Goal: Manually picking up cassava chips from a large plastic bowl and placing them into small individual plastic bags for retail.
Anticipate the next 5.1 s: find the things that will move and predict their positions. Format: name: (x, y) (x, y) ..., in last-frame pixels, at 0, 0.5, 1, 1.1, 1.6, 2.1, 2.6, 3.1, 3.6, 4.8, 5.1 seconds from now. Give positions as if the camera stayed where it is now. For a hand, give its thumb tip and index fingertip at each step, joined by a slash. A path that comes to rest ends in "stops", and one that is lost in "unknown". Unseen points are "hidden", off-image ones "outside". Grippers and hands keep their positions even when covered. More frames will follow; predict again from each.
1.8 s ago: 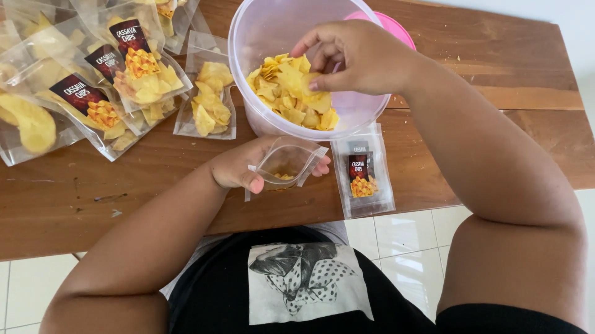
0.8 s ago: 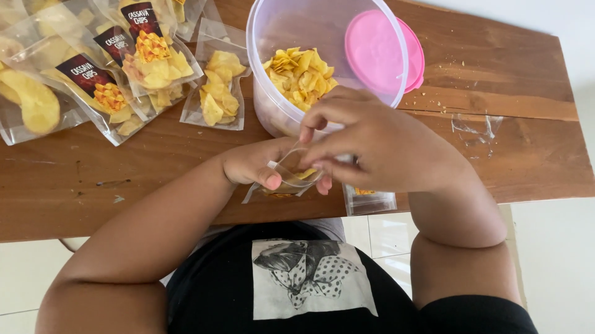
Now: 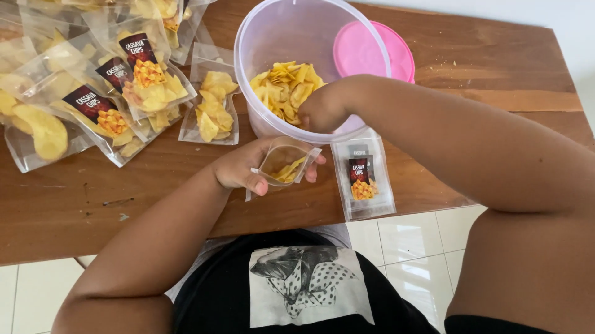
clear zip bag with cassava chips label: (284, 169) (282, 168) (281, 170) (281, 171) (280, 188) (274, 186) (275, 191) (273, 191) (272, 190) (266, 187) (285, 159)
handful of yellow cassava chips: hidden hidden (323, 112) (328, 105) (325, 94) (327, 65) (296, 127) (289, 162) (284, 169) hidden hidden
left hand: (259, 196)/(318, 160) (259, 192)/(319, 157) (265, 185)/(322, 159) (263, 184)/(322, 158) (263, 182)/(322, 173) (262, 177)/(321, 166) (263, 186)/(322, 168) (259, 187)/(324, 179) (257, 183)/(316, 177) (261, 191)/(308, 170) (281, 175)/(296, 161)
right hand: (309, 135)/(308, 130) (314, 130)/(289, 135) (330, 143)/(309, 127) (330, 129)/(313, 117) (320, 126)/(306, 77) (303, 96)/(306, 45) (284, 157)/(276, 114) (289, 175)/(272, 163) (291, 159)/(272, 162) (279, 203)/(294, 193) (295, 146)/(314, 151)

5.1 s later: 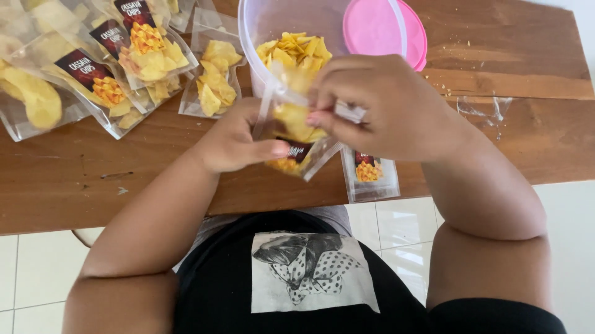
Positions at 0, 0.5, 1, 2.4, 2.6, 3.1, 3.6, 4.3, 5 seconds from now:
clear zip bag with cassava chips label: (299, 128) (315, 146) (332, 173) (197, 147) (120, 98) (54, 24) (65, 39) stops
clear zip bag with cassava chips label: (369, 171) (369, 171) (369, 171) (369, 171) (369, 171) (369, 171) (348, 163) (384, 144) (284, 181)
left hand: (292, 147)/(308, 134) (297, 125)/(290, 126) (311, 146)/(316, 141) (180, 149)/(139, 112) (138, 144)/(86, 102) (82, 92)/(53, 60) (211, 141)/(214, 138) (367, 176)/(351, 141) (280, 186)/(270, 209)
right hand: (309, 116)/(329, 122) (313, 128)/(318, 128) (352, 130)/(336, 139) (237, 182)/(234, 149) (166, 136)/(174, 97) (125, 74)/(123, 60) (335, 145)/(345, 143) (380, 138)/(400, 130) (314, 214)/(314, 208)

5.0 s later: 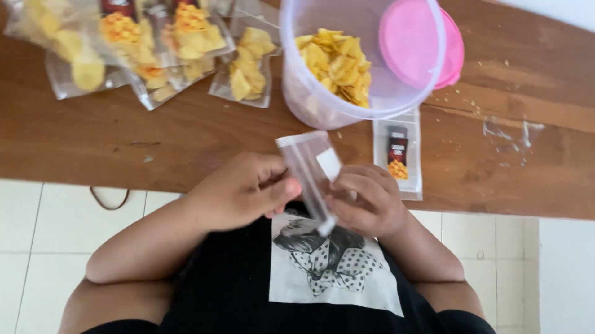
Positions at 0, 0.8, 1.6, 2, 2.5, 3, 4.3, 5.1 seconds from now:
clear zip bag with cassava chips label: (311, 176) (264, 128) (252, 117) (302, 143) (298, 147) (285, 152) (335, 176) (321, 158)
left hand: (301, 181)/(287, 201) (286, 178)/(275, 180) (272, 167)/(263, 177) (332, 213)/(338, 146) (346, 157)/(365, 115) (347, 154)/(360, 120) (299, 215)/(339, 165) (326, 193)/(350, 129)
right hand: (328, 213)/(328, 207) (280, 187)/(285, 161) (287, 174)/(293, 170) (335, 177)/(357, 197) (371, 156)/(366, 165) (329, 159)/(338, 145) (363, 239)/(345, 195) (360, 147)/(373, 81)

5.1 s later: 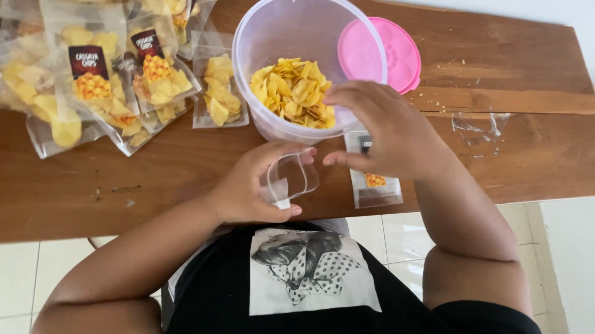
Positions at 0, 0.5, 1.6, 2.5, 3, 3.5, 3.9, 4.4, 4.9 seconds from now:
clear zip bag with cassava chips label: (290, 178) (329, 178) (339, 172) (370, 189) (362, 199) (365, 193) (363, 190) (351, 186) (354, 179)
handful of yellow cassava chips: hidden hidden (351, 112) (427, 122) (404, 181) (392, 178) (387, 176) hidden hidden
left hand: (300, 210)/(312, 147) (322, 215)/(356, 152) (340, 204)/(371, 154) (365, 220)/(401, 190) (351, 226)/(392, 196) (358, 216)/(392, 201) (350, 209)/(391, 195) (350, 211)/(374, 190) (350, 208)/(388, 173)
right hand: (325, 163)/(326, 101) (368, 169)/(375, 148) (355, 122)/(345, 114) (427, 132)/(436, 126) (415, 185)/(414, 183) (405, 176)/(404, 181) (400, 179)/(389, 173) (370, 181)/(361, 179) (348, 155)/(349, 99)

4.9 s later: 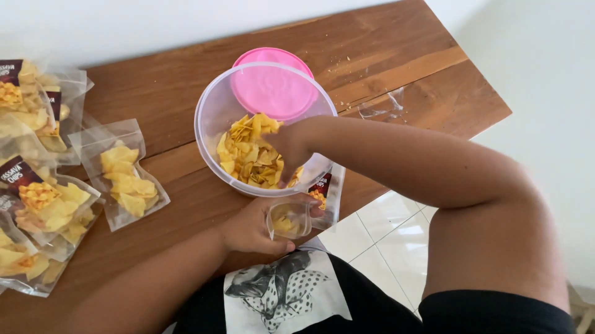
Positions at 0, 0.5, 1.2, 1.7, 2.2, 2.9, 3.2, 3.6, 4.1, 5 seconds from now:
clear zip bag with cassava chips label: (288, 221) (290, 215) (289, 216) (289, 217) (266, 223) (186, 235) (184, 239) (196, 232) (202, 246) (187, 247)
handful of yellow cassava chips: hidden hidden hidden hidden hidden (195, 165) (192, 154) (184, 135) (198, 196) (195, 205)
left hand: (295, 249)/(316, 201) (300, 245)/(317, 194) (296, 245)/(315, 194) (298, 243)/(317, 196) (279, 252)/(292, 200) (207, 251)/(211, 193) (203, 251)/(206, 195) (217, 247)/(222, 192) (214, 262)/(236, 201) (200, 264)/(224, 201)
right hand: (281, 190)/(263, 135) (289, 185)/(266, 155) (289, 189)/(275, 159) (291, 173)/(271, 159) (267, 178)/(257, 176) (210, 175)/(200, 181) (210, 167)/(186, 167) (193, 148)/(172, 138) (215, 201)/(191, 201) (216, 200)/(183, 204)

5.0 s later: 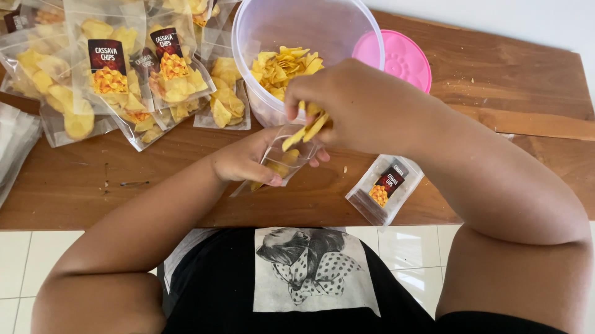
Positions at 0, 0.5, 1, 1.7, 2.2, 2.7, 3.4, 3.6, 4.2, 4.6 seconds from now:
clear zip bag with cassava chips label: (277, 162) (266, 161) (263, 156) (256, 137) (255, 136) (252, 157) (256, 160) (257, 169) (244, 167) (261, 157)
handful of yellow cassava chips: (307, 128) (294, 128) (272, 129) hidden hidden hidden hidden hidden hidden hidden
pinch of yellow cassava chips: hidden hidden hidden hidden hidden (307, 86) (286, 115) (269, 154) hidden hidden
left hand: (283, 181)/(324, 141) (269, 170)/(308, 135) (261, 168)/(301, 136) (268, 171)/(280, 122) (263, 166)/(283, 116) (242, 163)/(292, 130) (254, 167)/(298, 134) (266, 183)/(291, 159) (249, 175)/(270, 154) (265, 158)/(255, 139)
right hand: (325, 133)/(299, 122) (313, 126)/(291, 133) (278, 132)/(260, 122) (300, 125)/(275, 106) (306, 116)/(297, 113) (322, 90)/(301, 56) (302, 118)/(266, 82) (284, 151)/(232, 139) (251, 164)/(224, 139) (287, 161)/(281, 150)

